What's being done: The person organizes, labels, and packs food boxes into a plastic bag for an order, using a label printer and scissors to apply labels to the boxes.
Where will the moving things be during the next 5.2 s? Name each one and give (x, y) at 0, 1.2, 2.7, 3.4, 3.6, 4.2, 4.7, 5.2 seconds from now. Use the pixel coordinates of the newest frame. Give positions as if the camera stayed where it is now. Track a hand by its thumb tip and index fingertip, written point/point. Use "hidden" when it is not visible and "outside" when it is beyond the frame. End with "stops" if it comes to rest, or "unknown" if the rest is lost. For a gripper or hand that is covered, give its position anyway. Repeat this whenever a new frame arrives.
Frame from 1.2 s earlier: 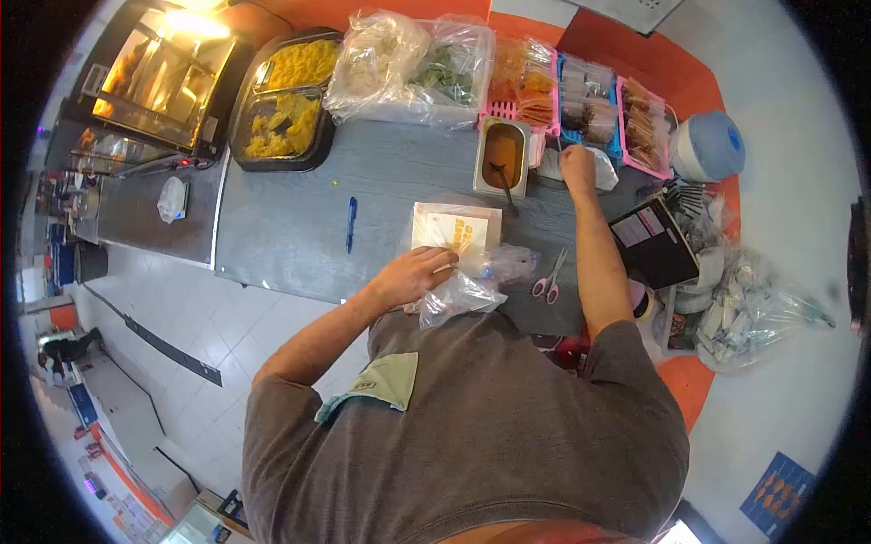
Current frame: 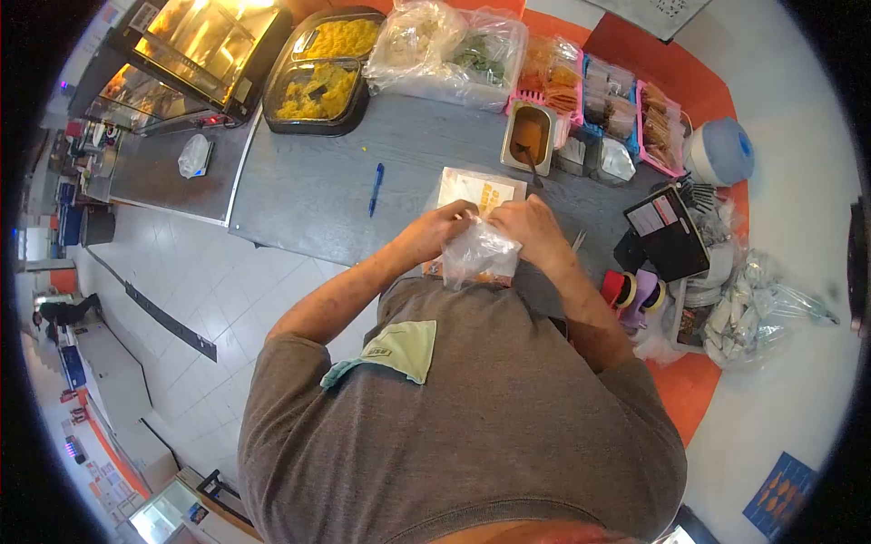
clear plastic bag with food box: (478, 254) (464, 235) (484, 228) (483, 227) (482, 229) (494, 231) (491, 233) (484, 240)
left hand: (463, 240)/(466, 230) (475, 221)/(474, 223) (491, 222)/(478, 220) (486, 221)/(477, 220) (476, 219)/(479, 213) (493, 229)/(494, 208) (492, 230)/(494, 207) (480, 228)/(477, 211)
right hand: (493, 230)/(497, 221) (491, 231)/(489, 226) (491, 233)/(494, 232) (497, 235)/(505, 235) (510, 225)/(519, 223) (501, 214)/(510, 196) (512, 235)/(513, 229) (579, 225)/(587, 224)

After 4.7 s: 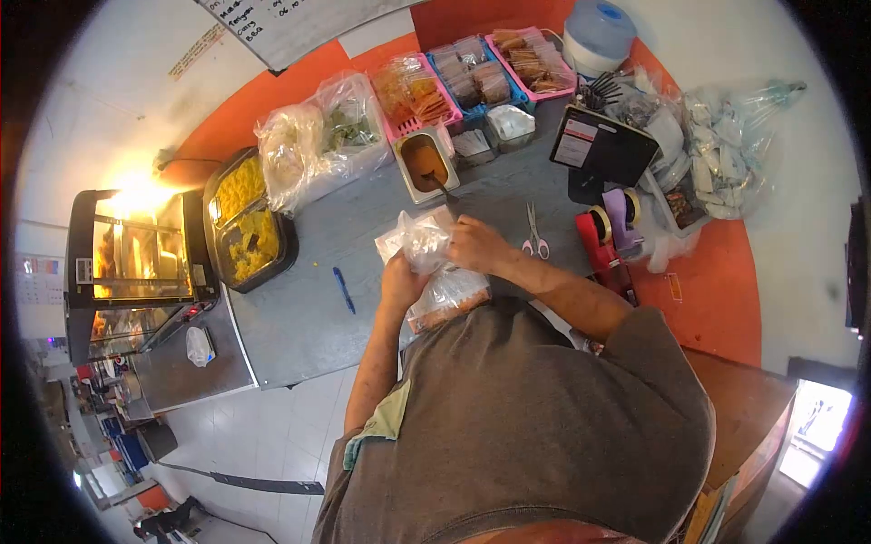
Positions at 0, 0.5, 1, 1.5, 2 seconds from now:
right hand: (455, 260)/(454, 253) (500, 212)/(506, 206) (586, 139)/(594, 111) (578, 164)/(599, 116) (574, 161)/(599, 117)

